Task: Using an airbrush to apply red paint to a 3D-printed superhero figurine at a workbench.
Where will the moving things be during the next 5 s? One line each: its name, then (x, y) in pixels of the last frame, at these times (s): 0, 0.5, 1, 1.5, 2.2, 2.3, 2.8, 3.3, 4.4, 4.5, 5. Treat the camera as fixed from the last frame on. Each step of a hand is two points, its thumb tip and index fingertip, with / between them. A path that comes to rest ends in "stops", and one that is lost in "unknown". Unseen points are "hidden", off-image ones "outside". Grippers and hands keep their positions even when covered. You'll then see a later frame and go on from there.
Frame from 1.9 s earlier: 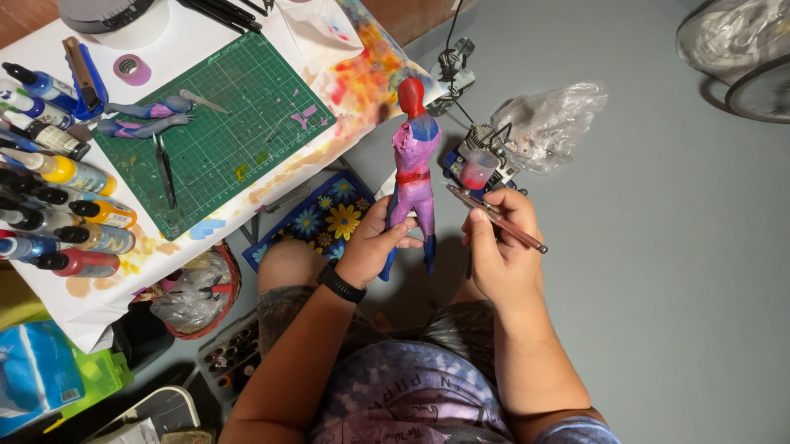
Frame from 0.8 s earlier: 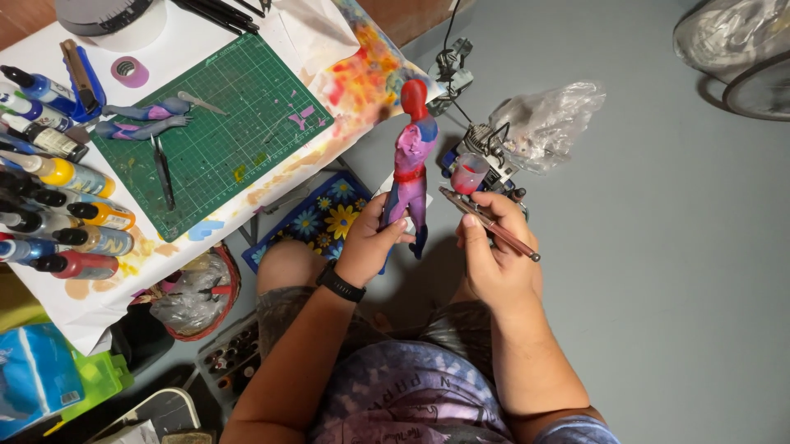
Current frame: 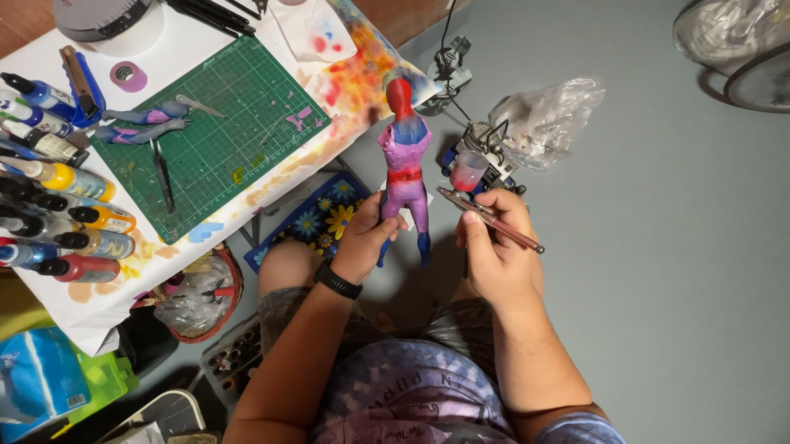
left hand: (395, 214)/(396, 190) (392, 215)/(401, 193) (386, 213)/(399, 195) (388, 213)/(405, 206) (392, 213)/(405, 210) (391, 213)/(404, 210) (386, 212)/(396, 203) (394, 203)/(407, 189) stops

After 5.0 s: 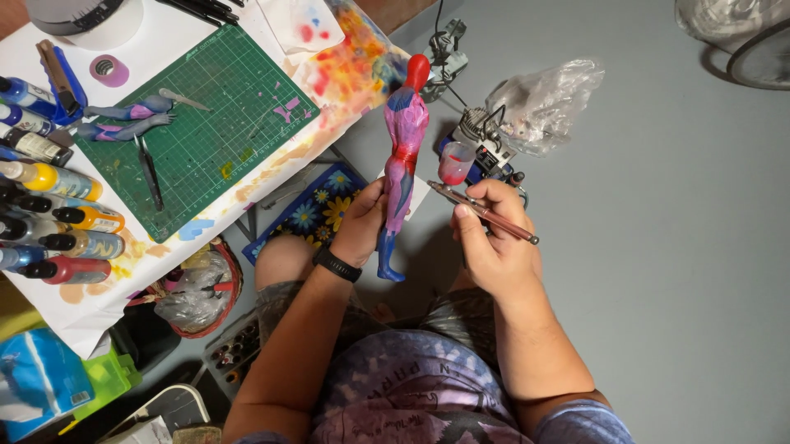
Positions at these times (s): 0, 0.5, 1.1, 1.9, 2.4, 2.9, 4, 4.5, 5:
red, pink and blue superhero figurine: (404, 158) (399, 158) (398, 155) (399, 154) (399, 154) (397, 149) (394, 143) stops

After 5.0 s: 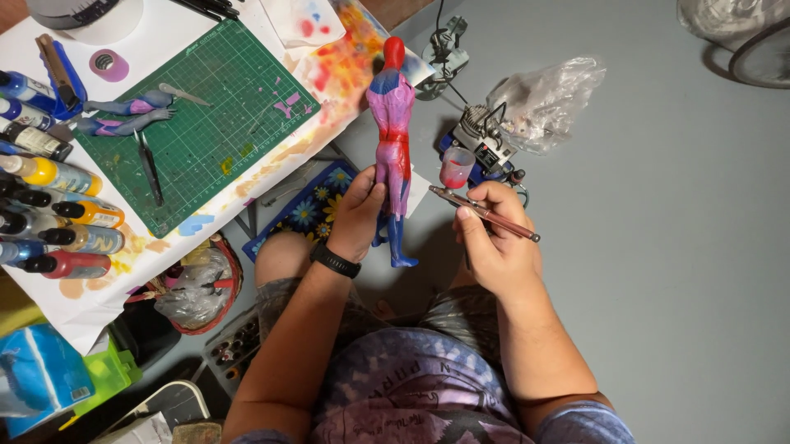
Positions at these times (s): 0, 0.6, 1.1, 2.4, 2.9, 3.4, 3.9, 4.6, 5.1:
red, pink and blue superhero figurine: (393, 139) (391, 139) (392, 139) (404, 145) (408, 146) (409, 149) (407, 145) (417, 138) (422, 145)
red-handled airbrush with paint cup: (479, 211) (474, 218) (473, 218) (489, 206) (485, 204) (487, 198) (490, 197) (521, 204) (509, 203)
left hand: (382, 184)/(386, 165) (380, 184)/(386, 165) (380, 184)/(386, 166) (391, 184)/(404, 173) (393, 187)/(406, 175) (394, 192)/(406, 179) (395, 187)/(405, 175) (411, 190)/(426, 177) (411, 194)/(421, 189)
right hand: (465, 209)/(471, 197) (458, 217)/(465, 206) (456, 217)/(464, 205) (474, 204)/(478, 186) (469, 204)/(476, 192) (473, 196)/(482, 184) (478, 194)/(487, 174) (507, 202)/(518, 183) (487, 196)/(497, 181)

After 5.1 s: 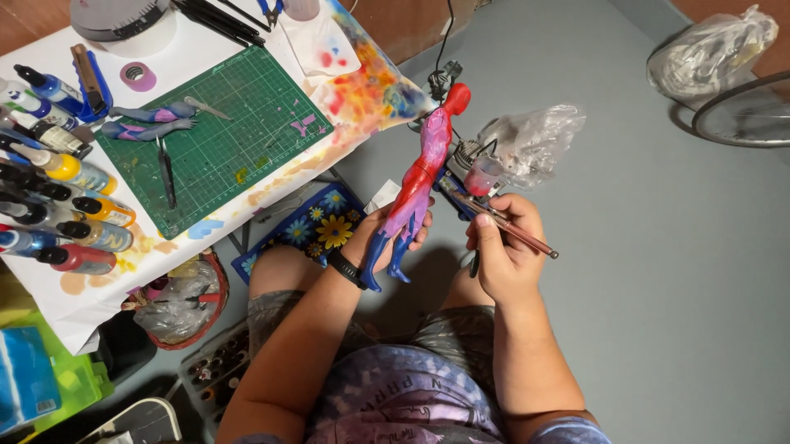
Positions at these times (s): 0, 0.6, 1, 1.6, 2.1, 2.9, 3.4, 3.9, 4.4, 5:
red, pink and blue superhero figurine: (425, 169) (426, 171) (421, 165) (418, 168) (420, 170) (417, 189) (403, 193) stops
red-handled airbrush with paint cup: (504, 223) (490, 228) (501, 224) (492, 221) (492, 218) (519, 218) (515, 217) (509, 213) stops
left hand: (412, 213)/(421, 209) (413, 215)/(424, 210) (402, 202)/(414, 190) (396, 202)/(405, 184) (397, 204)/(406, 188) (393, 221)/(395, 195) (385, 222)/(383, 197) stops
right hand: (484, 216)/(494, 203) (475, 224)/(485, 214) (484, 220)/(493, 202) (478, 218)/(486, 208) (478, 213)/(488, 205) (504, 211)/(513, 195) (497, 209)/(503, 196) (494, 204)/(502, 196) (494, 205)/(503, 199) (492, 209)/(501, 203)

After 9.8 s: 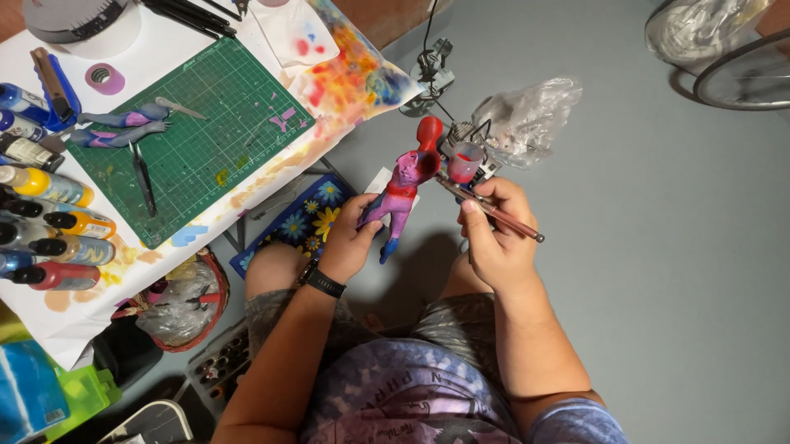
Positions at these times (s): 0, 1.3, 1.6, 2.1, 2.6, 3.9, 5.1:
red-handled airbrush with paint cup: (486, 207) (508, 214) (502, 215) (505, 211) stops
right hand: (471, 200)/(478, 192) (492, 207)/(499, 198) (487, 206)/(495, 198) (488, 203)/(497, 196) (486, 199)/(493, 191) stops

